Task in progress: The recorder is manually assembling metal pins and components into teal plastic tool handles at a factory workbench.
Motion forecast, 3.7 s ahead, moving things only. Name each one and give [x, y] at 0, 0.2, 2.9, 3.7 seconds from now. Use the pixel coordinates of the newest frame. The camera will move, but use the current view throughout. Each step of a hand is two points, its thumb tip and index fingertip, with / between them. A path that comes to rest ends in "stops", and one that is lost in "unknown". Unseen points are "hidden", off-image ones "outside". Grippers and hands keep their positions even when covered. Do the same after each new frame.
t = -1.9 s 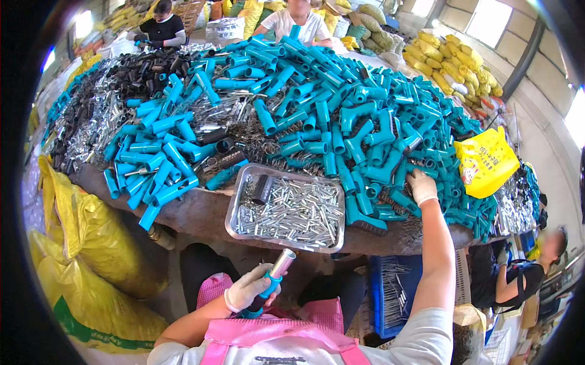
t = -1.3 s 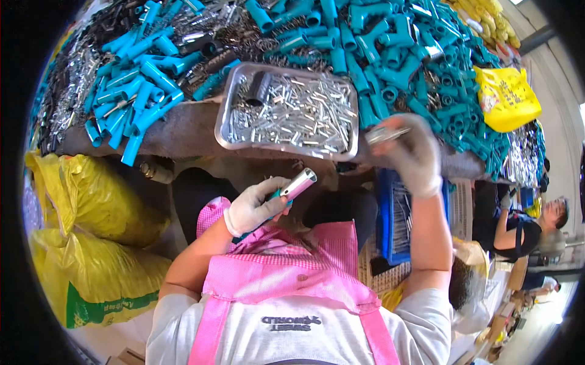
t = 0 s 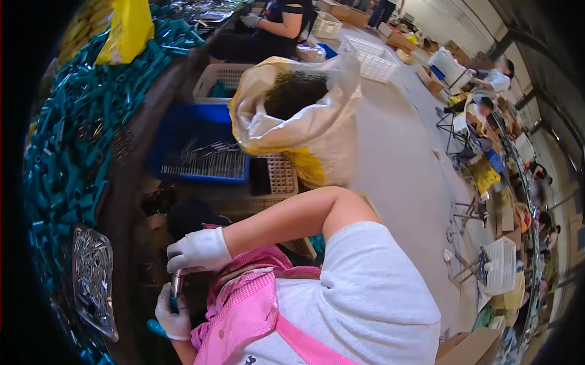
teal tool handle with black grip and metal tube: [175, 299] [175, 298] [179, 320] [159, 307]
left hand: [179, 294]/[169, 283] [180, 294]/[171, 282] [174, 314]/[176, 306] [112, 342]/[114, 343]
right hand: [183, 274]/[176, 267] [191, 275]/[180, 270] [150, 301]/[130, 290] [186, 322]/[162, 305]

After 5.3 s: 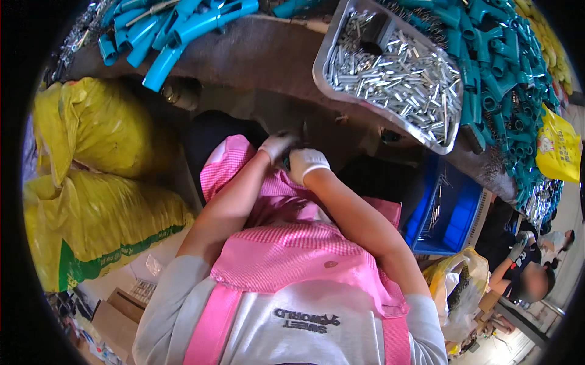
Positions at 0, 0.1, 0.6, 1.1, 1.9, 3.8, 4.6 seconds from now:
teal tool handle with black grip and metal tube: [292, 162] [291, 175] [294, 176] [374, 225] [306, 293] hidden hidden
left hand: [297, 140]/[298, 141] [301, 152]/[300, 148] [293, 149]/[290, 152] [254, 140]/[261, 140] [275, 162]/[274, 150] [270, 157]/[272, 143] [260, 150]/[263, 138]
right hand: [291, 173]/[297, 169] [290, 185]/[297, 176] [290, 184]/[295, 179] [377, 259]/[382, 242] [276, 297]/[282, 298] [308, 281]/[306, 279] [303, 291]/[301, 288]

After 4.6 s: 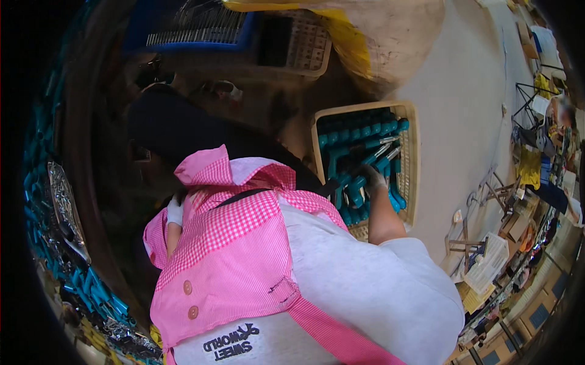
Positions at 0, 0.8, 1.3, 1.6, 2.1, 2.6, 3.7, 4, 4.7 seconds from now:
left hand: [186, 197]/[182, 191] [191, 195]/[186, 190] [189, 199]/[185, 192] [188, 196]/[184, 189] [189, 198]/[184, 192] [186, 206]/[181, 200] [212, 144]/[207, 136] [208, 181]/[206, 174] [102, 258]/[96, 258]
right hand: [364, 165]/[363, 163] [333, 161]/[345, 160] [348, 156]/[363, 150] [351, 164]/[356, 170] [358, 171]/[375, 180] [321, 176]/[329, 179] [331, 165]/[328, 166] [342, 176]/[343, 173] [53, 220]/[53, 217]

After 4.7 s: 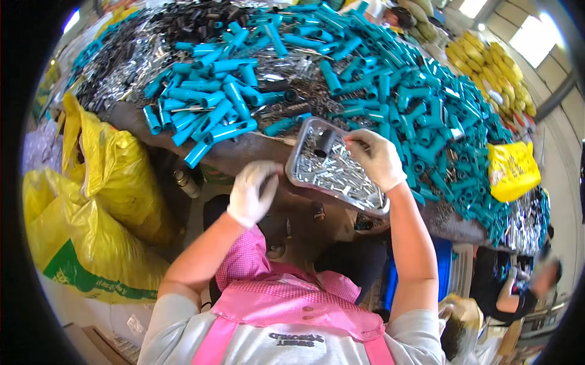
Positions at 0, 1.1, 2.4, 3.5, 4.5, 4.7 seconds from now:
slotted metal tube: hidden hidden [259, 74] [274, 160] [279, 213] [278, 218]
thin metal rod: hidden [294, 60] [322, 174] [314, 182] [298, 222] [304, 232]
left hand: [276, 180]/[280, 172] [264, 116]/[264, 112] [263, 77]/[259, 67] [259, 148]/[275, 151] [265, 203]/[273, 202] [273, 207]/[277, 207]
right hand: [355, 147]/[353, 141] [299, 66]/[310, 58] [320, 145]/[310, 141] [309, 188]/[311, 162] [302, 237]/[302, 206] [305, 238]/[308, 209]

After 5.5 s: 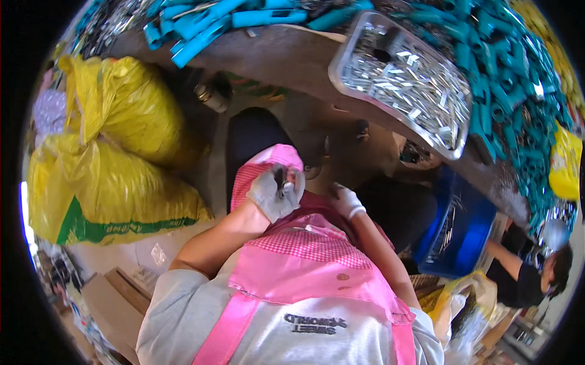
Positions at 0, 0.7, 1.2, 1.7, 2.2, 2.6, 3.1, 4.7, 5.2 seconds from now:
slotted metal tube: [289, 181] [233, 125] [238, 99] [250, 58] outside [356, 8] [391, 170] [372, 190] [372, 175]
black plastic grip sleeve: [237, 121] [237, 121] [237, 121] [237, 151] hidden hidden hidden hidden hidden
left hand: [281, 162]/[287, 164] [236, 132]/[243, 130] [246, 137]/[245, 139] [248, 151]/[247, 146] [279, 1]/[291, 6] outside/[373, 12] [388, 177]/[390, 166] [371, 199]/[372, 190] [361, 174]/[370, 163]
right hand: [330, 190]/[332, 184] [299, 121]/[300, 105] [305, 85]/[294, 45] [298, 85]/[288, 58] [271, 135]/[270, 102] [385, 154]/[382, 139] [412, 172]/[407, 159] [464, 222]/[466, 220] [425, 202]/[430, 194]

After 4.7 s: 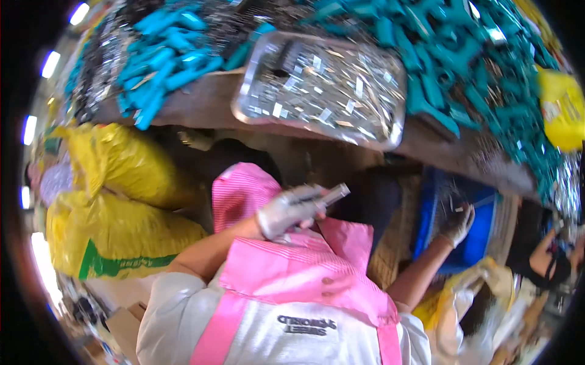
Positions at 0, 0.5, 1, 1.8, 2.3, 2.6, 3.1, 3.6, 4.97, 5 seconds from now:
slotted metal tube: [324, 199] [302, 187] [288, 203] [291, 213] [295, 218] [301, 223] [295, 224] [288, 218] [259, 157] [260, 157]
thin metal rod: hidden [371, 170] [345, 192] [330, 210] [330, 214] [328, 220] [313, 218] [302, 210] [266, 139] [267, 139]
left hand: [322, 208]/[328, 199] [287, 187]/[300, 175] [274, 206]/[289, 197] [275, 214]/[296, 207] [278, 221]/[298, 214] [285, 226]/[305, 216] [280, 230]/[304, 216] [280, 218]/[297, 212] [249, 161]/[263, 147] [250, 161]/[263, 147]
right hand: [464, 209]/[466, 205] [371, 200]/[375, 191] [371, 199]/[368, 189] [341, 215]/[335, 206] [339, 220]/[334, 214] [333, 223]/[328, 215] [331, 214]/[325, 208] [318, 203]/[306, 196] [405, 62]/[410, 54] [407, 66]/[411, 58]

